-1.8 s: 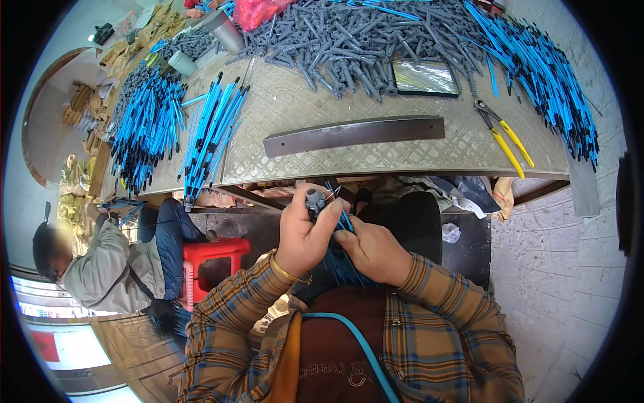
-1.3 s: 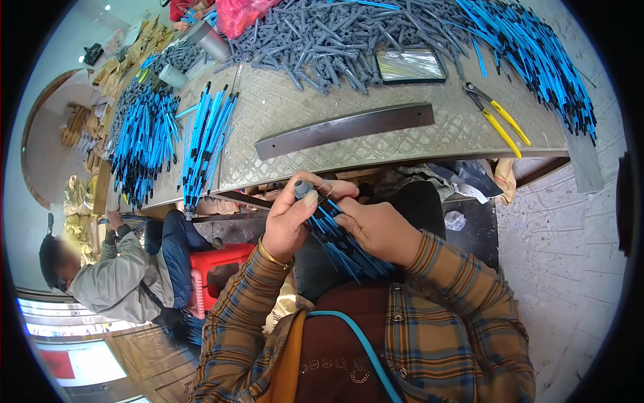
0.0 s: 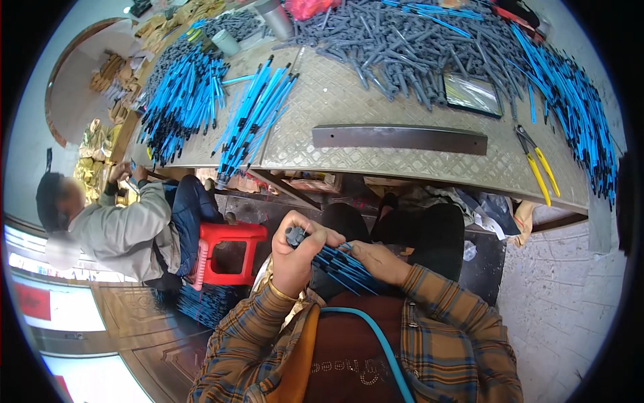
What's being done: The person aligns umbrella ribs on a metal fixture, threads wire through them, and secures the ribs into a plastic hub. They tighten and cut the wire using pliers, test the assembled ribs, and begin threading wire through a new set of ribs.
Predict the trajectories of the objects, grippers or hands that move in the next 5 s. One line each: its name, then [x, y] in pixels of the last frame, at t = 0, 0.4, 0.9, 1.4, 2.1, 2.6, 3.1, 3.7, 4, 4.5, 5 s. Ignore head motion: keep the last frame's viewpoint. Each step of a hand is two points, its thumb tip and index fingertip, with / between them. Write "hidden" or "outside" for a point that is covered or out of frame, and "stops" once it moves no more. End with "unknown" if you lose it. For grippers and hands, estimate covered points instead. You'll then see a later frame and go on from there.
blue umbrella rib bundle with grey runner: [336, 264] [339, 256] [343, 234] [343, 229] [352, 219] [361, 224] [346, 246] [349, 232] [353, 225] stops
yellow-handled cutting pliers: [535, 161] [535, 161] [535, 161] [535, 161] [535, 161] [535, 161] [533, 161] [410, 207] [405, 207] [406, 213] [416, 227]
left hand: [321, 231]/[313, 227] [350, 240]/[338, 233] [364, 240]/[352, 227] [364, 236]/[353, 225] [372, 232]/[362, 216] [385, 224]/[376, 214] [366, 216]/[357, 209] [370, 230]/[361, 219] [370, 228]/[362, 215] [372, 228]/[363, 215] [375, 245]/[365, 218]
right hand: [350, 251]/[342, 250] [364, 246]/[366, 225] [362, 230]/[366, 222] [364, 222]/[366, 220] [373, 215]/[371, 210] [428, 188]/[430, 180] [531, 173]/[542, 169] [447, 216]/[433, 200] [444, 219]/[427, 200] [442, 227]/[427, 210] [432, 247]/[429, 235]

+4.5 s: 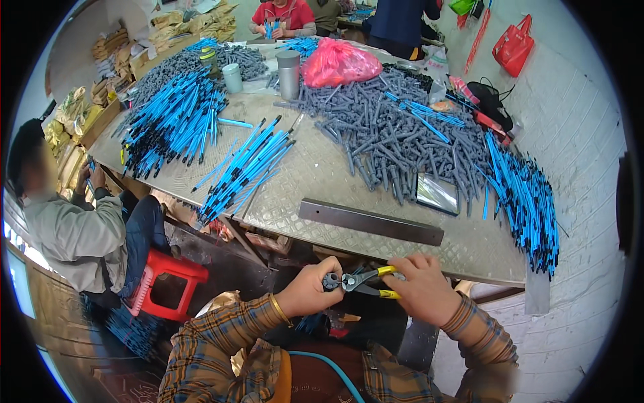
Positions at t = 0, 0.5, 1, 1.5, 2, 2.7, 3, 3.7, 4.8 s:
blue umbrella rib bundle with grey runner: [328, 286] [327, 287] [329, 290] [312, 280] [318, 288] [315, 286] [320, 294] [322, 296] [310, 294]
yellow-handled cutting pliers: [372, 282] [377, 293] [364, 311] [362, 294] [358, 319] [357, 294] [356, 321] [368, 317] [357, 284]
left hand: [342, 291]/[336, 280] [344, 305]/[337, 282] [344, 313]/[346, 290] [332, 308]/[334, 283] [333, 313]/[338, 287] [332, 309]/[337, 281] [334, 320]/[348, 292] [339, 321]/[350, 299] [316, 274]/[332, 252]
right hand: [400, 295]/[390, 281] [390, 310]/[387, 301] [380, 327]/[359, 317] [370, 336]/[354, 312] [376, 332]/[355, 315] [374, 323]/[365, 295] [368, 333]/[358, 343] [380, 327]/[373, 334] [360, 306]/[362, 304]

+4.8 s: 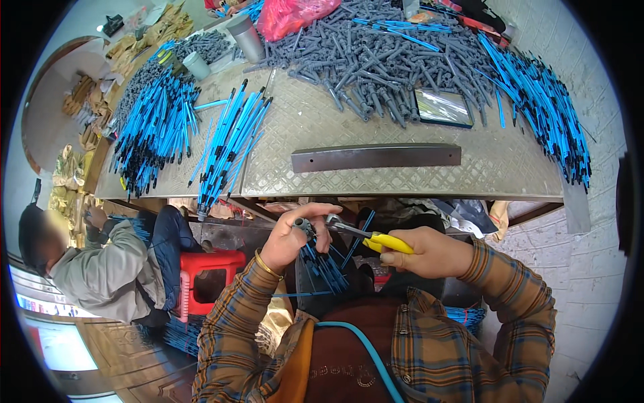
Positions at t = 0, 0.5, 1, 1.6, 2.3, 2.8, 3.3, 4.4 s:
yellow-handled cutting pliers: [370, 237] [367, 255] [369, 259] [365, 260] [359, 267] [378, 292] [366, 257] [379, 256]
left hand: [318, 237]/[336, 207] [334, 256]/[337, 230] [337, 264]/[339, 243] [337, 256]/[333, 236] [332, 262]/[326, 252] [345, 279]/[351, 256] [338, 266]/[340, 240] [338, 268]/[342, 239]
right hand: [381, 260]/[385, 256] [384, 276]/[375, 265] [386, 280]/[374, 270] [379, 278]/[375, 274] [362, 278]/[360, 278] [406, 289]/[380, 299] [397, 277]/[375, 254] [390, 283]/[382, 263]

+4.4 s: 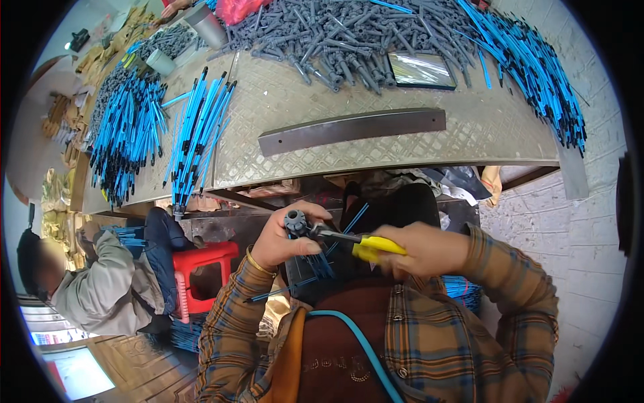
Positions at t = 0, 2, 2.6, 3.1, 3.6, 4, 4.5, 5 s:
blue umbrella rib bundle with grey runner: [310, 252] [315, 264] [321, 257] [316, 256] [250, 251] [269, 252] [281, 227] [318, 232]
yellow-handled cutting pliers: [360, 242] [372, 259] [365, 237] [353, 240] [497, 136] [501, 131] stops
left hand: [321, 255]/[322, 223] [335, 272]/[344, 241] [335, 247]/[331, 228] [320, 245]/[324, 214] [216, 228]/[224, 202] [221, 216]/[236, 186] [155, 202]/[168, 181] [233, 199]/[258, 191]
right hand: [379, 265]/[370, 244] [389, 266]/[385, 274] [377, 257]/[386, 246] [368, 259]/[377, 246] [497, 161]/[505, 146] [367, 205]/[351, 187] [338, 201]/[330, 174] [316, 255]/[292, 218]

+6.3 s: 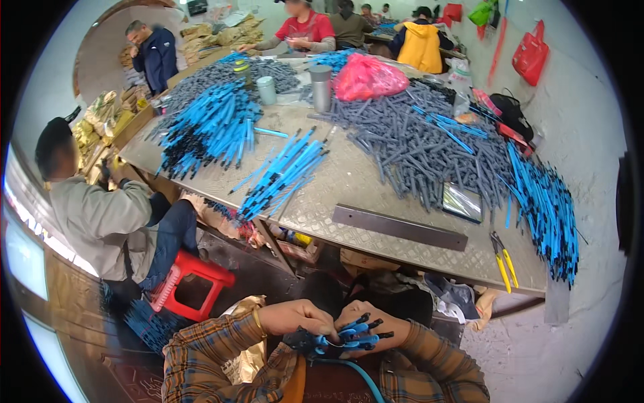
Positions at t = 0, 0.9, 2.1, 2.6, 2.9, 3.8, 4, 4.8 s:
blue umbrella rib bundle with grey runner: [344, 337] [341, 319] [331, 348] [330, 340] [333, 340] [344, 339] [336, 338] [326, 358]
small grey notched plastic hub: hidden hidden hidden hidden hidden [357, 238] [346, 295] [330, 346]
left hand: [329, 332]/[337, 339] [332, 309]/[332, 316] [336, 329]/[337, 331] [326, 331]/[323, 332] [339, 302]/[334, 304] [354, 242]/[361, 232] [340, 299]/[349, 293] [322, 347]/[334, 342]
right hand: [349, 354]/[338, 334] [353, 315]/[340, 297] [335, 354]/[329, 348] [331, 348]/[328, 343] [335, 345]/[329, 340] [347, 344]/[336, 333] [343, 343]/[332, 333] [328, 365]/[329, 353]

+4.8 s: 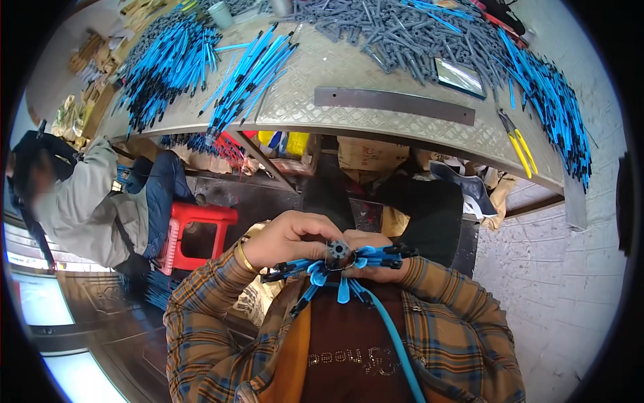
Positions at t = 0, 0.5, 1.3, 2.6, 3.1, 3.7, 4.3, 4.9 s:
blue umbrella rib bundle with grey runner: [337, 268] [342, 264] [345, 233] [347, 240] [346, 242] [344, 262] [371, 249] [343, 145]
small grey notched plastic hub: [338, 251] [342, 252] [343, 223] [338, 229] [338, 232] [343, 255] hidden hidden
left hand: [329, 255]/[341, 244] [333, 253]/[347, 241] [328, 224]/[341, 210] [336, 239]/[343, 212] [337, 243]/[343, 217] [332, 263]/[331, 229] [365, 250]/[384, 195] [342, 171]/[331, 142]
right hand: [341, 277]/[339, 261] [342, 270]/[342, 257] [345, 242]/[342, 230] [350, 233]/[346, 229] [346, 237]/[343, 231] [349, 262]/[338, 245] [367, 225]/[353, 226] [355, 170]/[347, 159]

